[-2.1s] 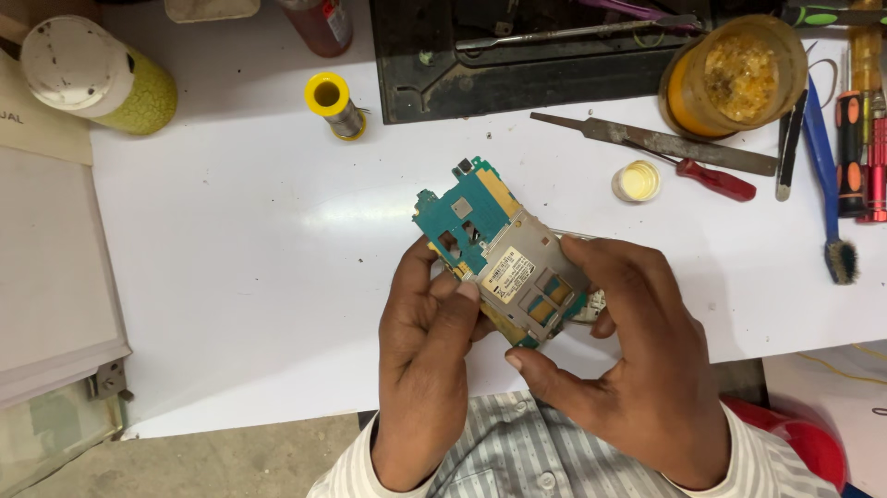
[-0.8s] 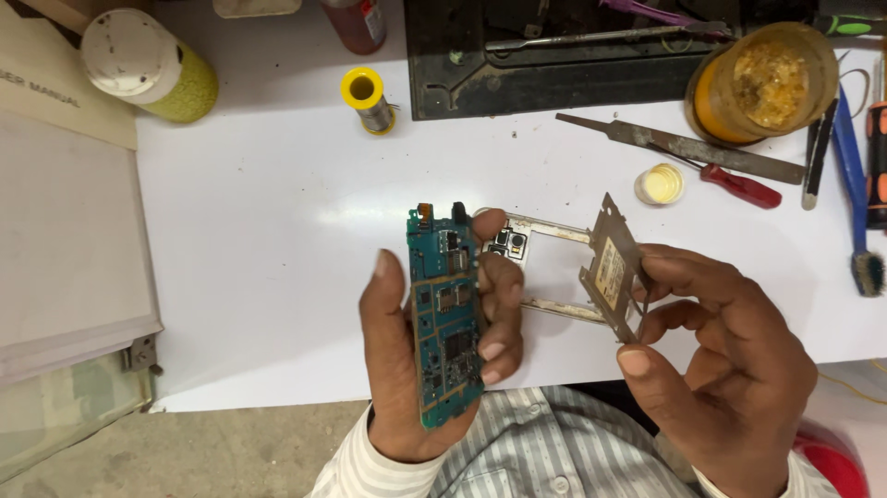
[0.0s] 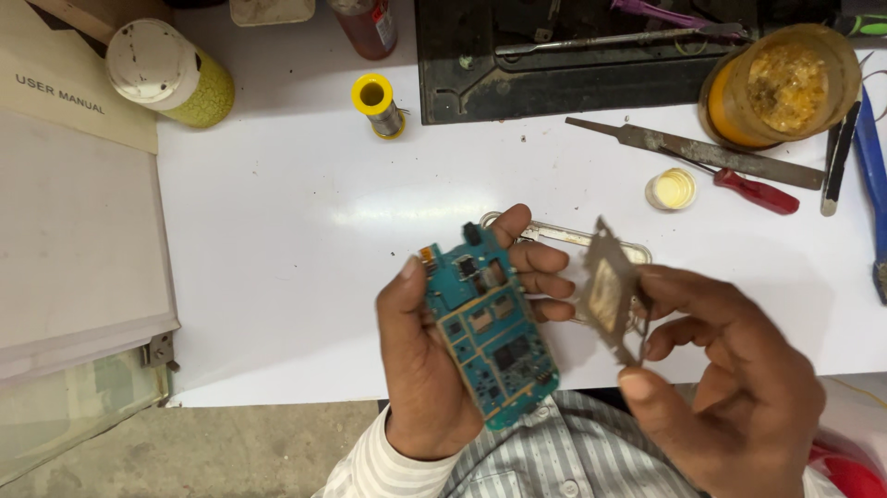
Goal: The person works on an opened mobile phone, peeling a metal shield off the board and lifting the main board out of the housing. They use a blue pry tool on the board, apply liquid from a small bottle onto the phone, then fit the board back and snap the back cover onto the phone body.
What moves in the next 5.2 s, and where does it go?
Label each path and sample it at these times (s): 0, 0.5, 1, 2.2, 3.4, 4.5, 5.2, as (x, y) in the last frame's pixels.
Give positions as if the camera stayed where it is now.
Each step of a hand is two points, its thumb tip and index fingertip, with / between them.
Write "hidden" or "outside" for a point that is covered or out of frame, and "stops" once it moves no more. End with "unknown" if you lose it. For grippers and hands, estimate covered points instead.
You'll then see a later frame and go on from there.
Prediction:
teal phone circuit board: (488, 328) (451, 410) (427, 481) (482, 410) (487, 361) (519, 362) (526, 375)
metal shield with label: (613, 293) (455, 471) outside (475, 405) (481, 352) (515, 348) (521, 359)
left hand: (409, 254)/(523, 213) (448, 326)/(505, 354) (404, 353)/(496, 408) (431, 467)/(448, 321) (412, 347)/(465, 345) (487, 390)/(501, 365) (489, 396)/(509, 378)
right hand: (624, 363)/(662, 273) outside/(461, 429) outside/(399, 480) (500, 475)/(507, 378) (485, 407)/(518, 347) (564, 364)/(553, 352) (567, 374)/(558, 367)

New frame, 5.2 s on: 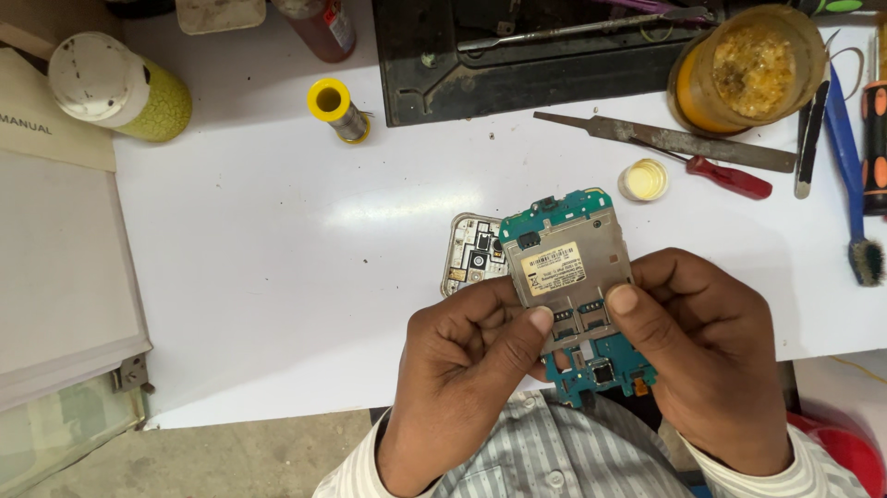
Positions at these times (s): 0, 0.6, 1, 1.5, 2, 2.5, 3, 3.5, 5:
teal phone circuit board: (577, 296) (573, 310) (579, 333) (587, 343) (589, 328) (583, 307) (595, 301) (600, 300) (680, 244)
metal shield with label: (570, 278) (567, 295) (575, 319) (583, 330) (588, 311) (578, 285) (593, 279) (600, 281) (685, 267)
left hand: (537, 316)/(557, 299) (537, 328)/(556, 322) (542, 324)/(544, 318) (547, 332)/(554, 321) (548, 333)/(544, 330) (547, 338)/(543, 329) (529, 346)/(556, 312) (537, 340)/(548, 330) (510, 359)/(460, 242)
right hand: (625, 292)/(610, 290) (620, 297)/(603, 301) (616, 299)/(595, 298) (625, 301)/(609, 317) (639, 295)/(618, 311) (636, 301)/(616, 314) (655, 293)/(625, 301) (654, 296)/(628, 310) (746, 313)/(655, 252)

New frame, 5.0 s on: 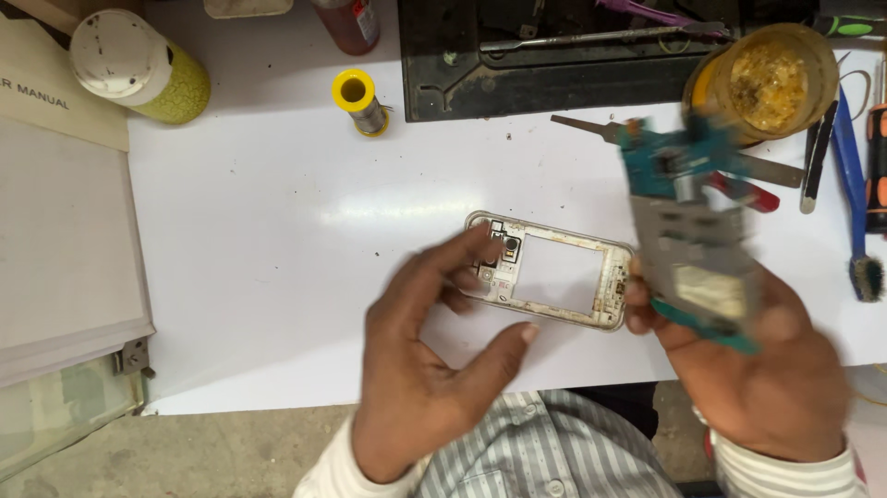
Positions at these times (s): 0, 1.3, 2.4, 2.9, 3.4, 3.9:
teal phone circuit board: (690, 238) (615, 248) (551, 252) stops
left hand: (525, 337)/(482, 224) (466, 277)/(480, 125) (457, 278)/(476, 131) (453, 278)/(474, 134) (456, 278)/(477, 141) (459, 280)/(477, 142)
right hand: (753, 302)/(664, 248) (648, 330)/(650, 245) (581, 329)/(579, 243) (586, 328)/(574, 245) (592, 325)/(568, 241) (585, 322)/(568, 245)

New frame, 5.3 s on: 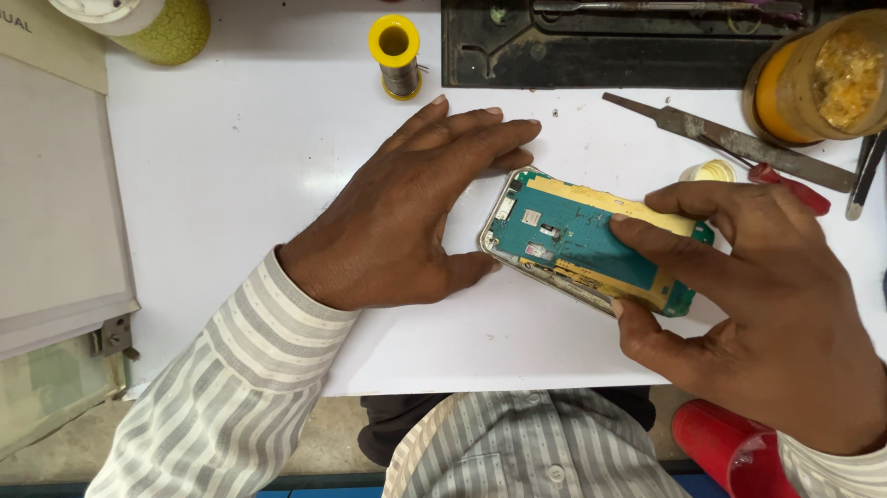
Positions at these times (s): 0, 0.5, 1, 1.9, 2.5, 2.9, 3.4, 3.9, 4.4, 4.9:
teal phone circuit board: (599, 243) (588, 245) (586, 246) (596, 249) (582, 237) (586, 226) (594, 241) (585, 207) (611, 207) (606, 237)
left hand: (497, 268)/(528, 125) (499, 269)/(531, 124) (499, 270)/(532, 125) (515, 281)/(529, 117) (512, 206)/(515, 186) (526, 237)/(513, 227) (523, 244)/(506, 239) (509, 206)/(505, 207) (505, 229)/(502, 146) (498, 270)/(529, 92)
right hand: (631, 312)/(625, 235) (613, 316)/(607, 243) (614, 327)/(613, 252) (626, 313)/(659, 236) (602, 301)/(645, 229) (602, 292)/(648, 222) (617, 273)/(623, 253) (588, 280)/(675, 165) (615, 279)/(691, 170) (615, 300)/(663, 200)

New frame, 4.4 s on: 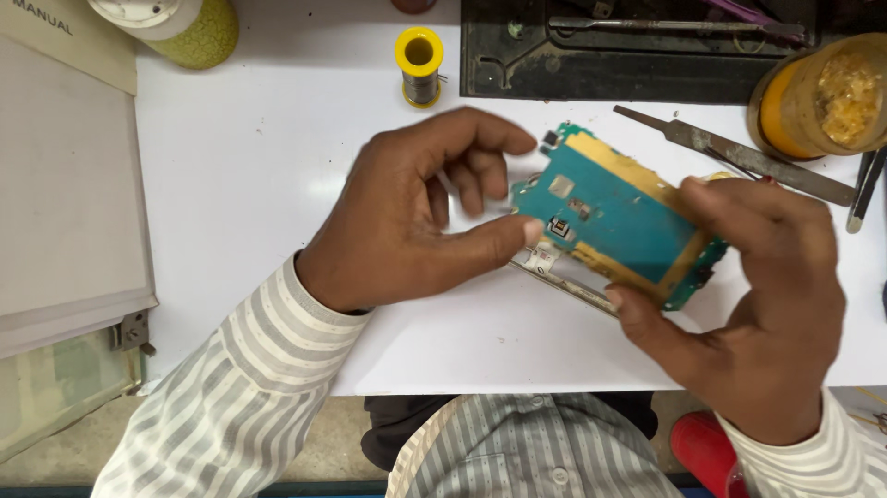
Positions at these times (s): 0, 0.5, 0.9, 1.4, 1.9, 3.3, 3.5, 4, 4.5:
teal phone circuit board: (619, 221) (613, 248) (611, 253) (611, 253) (607, 254) (622, 235) (615, 240) (648, 250) (687, 241)
metal shield with label: hidden hidden hidden hidden hidden hidden hidden (667, 275) (700, 264)
white phone housing frame: (579, 256) (579, 256) (579, 256) (579, 256) (579, 256) (623, 230) (622, 238) (627, 277) (622, 288)
left hand: (523, 240)/(520, 163) (511, 278)/(546, 114) (523, 276)/(553, 115) (521, 279)/(553, 118) (517, 277)/(548, 118) (636, 273)/(578, 65) (625, 232)/(573, 92) (642, 252)/(573, 138) (614, 251)/(577, 144)
right hand: (621, 288)/(695, 189) (621, 308)/(667, 215) (620, 313)/(668, 219) (622, 316)/(670, 219) (622, 316)/(667, 213) (649, 325)/(666, 208) (645, 332)/(649, 222) (747, 314)/(667, 254) (815, 245)/(657, 259)

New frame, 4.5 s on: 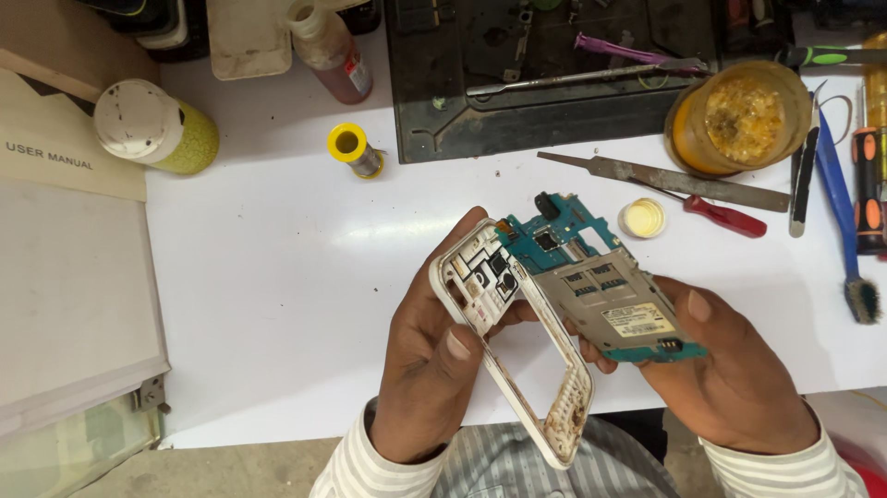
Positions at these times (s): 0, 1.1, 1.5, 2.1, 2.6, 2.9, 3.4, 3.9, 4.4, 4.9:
teal phone circuit board: (599, 284) (530, 316) (529, 318) (522, 291) (501, 291) (501, 297) (525, 289) (517, 305) (517, 325) (526, 320)
white phone housing frame: (513, 339) (514, 324) (513, 326) (510, 287) (497, 286) (499, 292) (520, 289) (508, 307) (508, 325) (521, 319)
left hand: (463, 321)/(479, 220) (492, 356)/(462, 218) (491, 360)/(462, 220) (472, 301)/(465, 225) (456, 286)/(460, 230) (436, 275)/(454, 230) (500, 304)/(501, 252) (458, 277)/(511, 245) (411, 284)/(536, 257) (440, 296)/(552, 277)
right hand: (689, 283)/(585, 299) (559, 389)/(560, 311) (557, 398)/(558, 316) (521, 374)/(557, 288) (514, 374)/(542, 296) (595, 329)/(580, 275) (592, 327)/(577, 293) (587, 336)/(564, 308) (566, 346)/(596, 288) (513, 370)/(565, 277)

